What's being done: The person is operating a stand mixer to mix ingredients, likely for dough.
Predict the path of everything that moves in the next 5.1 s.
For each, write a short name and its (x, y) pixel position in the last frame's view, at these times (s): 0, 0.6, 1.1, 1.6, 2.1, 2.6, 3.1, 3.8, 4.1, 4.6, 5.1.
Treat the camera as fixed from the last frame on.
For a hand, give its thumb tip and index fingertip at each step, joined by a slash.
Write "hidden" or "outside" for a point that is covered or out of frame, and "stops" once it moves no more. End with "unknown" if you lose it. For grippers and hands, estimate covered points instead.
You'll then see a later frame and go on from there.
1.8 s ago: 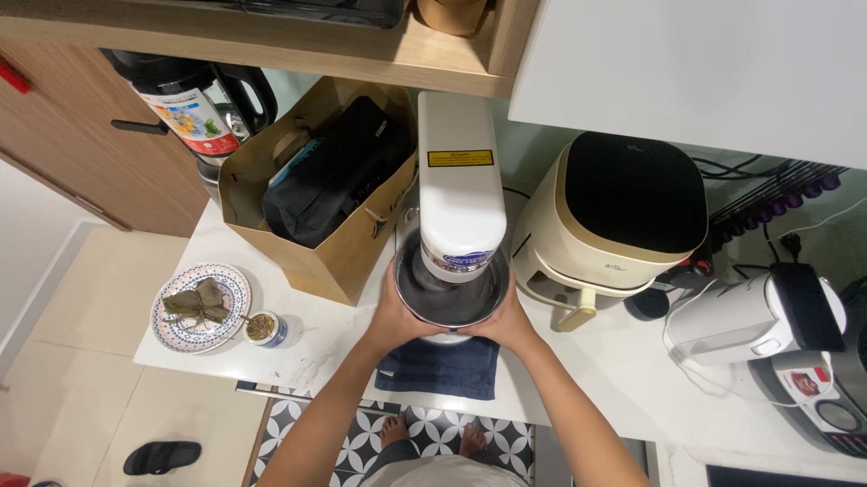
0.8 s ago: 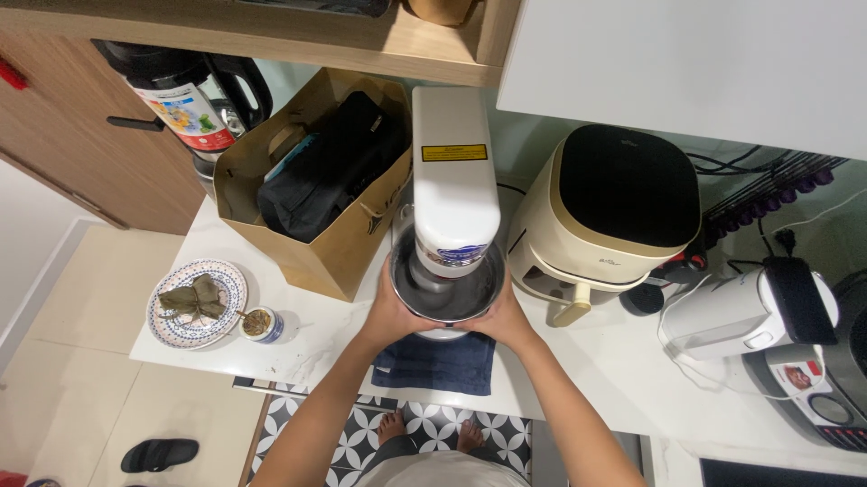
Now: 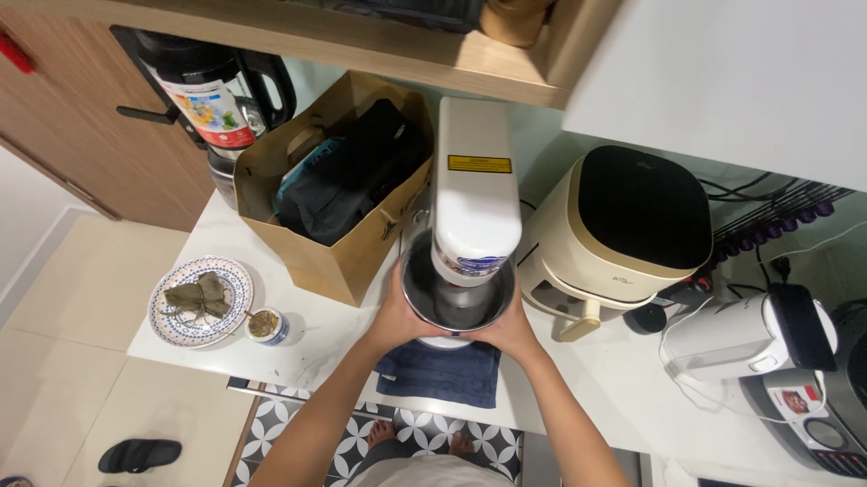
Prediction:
left hand: (452, 334)/(405, 249) (453, 336)/(406, 251) (457, 336)/(411, 250) (455, 336)/(412, 251) (456, 349)/(407, 254) (461, 338)/(412, 253) (459, 345)/(403, 252) (463, 349)/(411, 253) (466, 335)/(414, 251) (460, 328)/(407, 244) (447, 329)/(406, 243)
right hand: (457, 336)/(503, 258) (526, 295)/(529, 262) (496, 197)/(489, 193) (489, 200)/(480, 200) (484, 205)/(473, 202) (490, 208)/(483, 206) (498, 328)/(525, 272) (479, 347)/(516, 262) (478, 340)/(517, 255) (465, 329)/(510, 250) (453, 330)/(506, 257)

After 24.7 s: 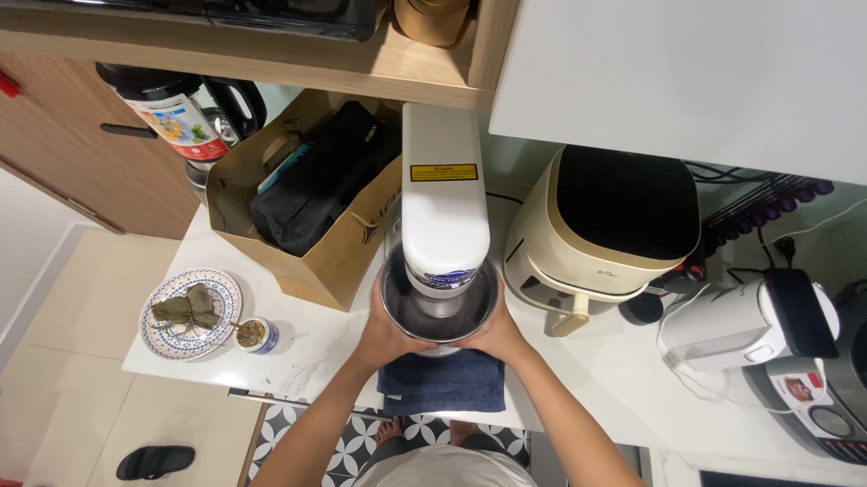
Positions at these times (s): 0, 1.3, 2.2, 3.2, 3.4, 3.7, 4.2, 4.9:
right hand: (446, 346)/(487, 262) (483, 343)/(497, 292) (408, 276)/(396, 238) (455, 348)/(486, 255) (452, 349)/(490, 256) (449, 345)/(486, 258) (449, 344)/(486, 259) (446, 340)/(484, 251)

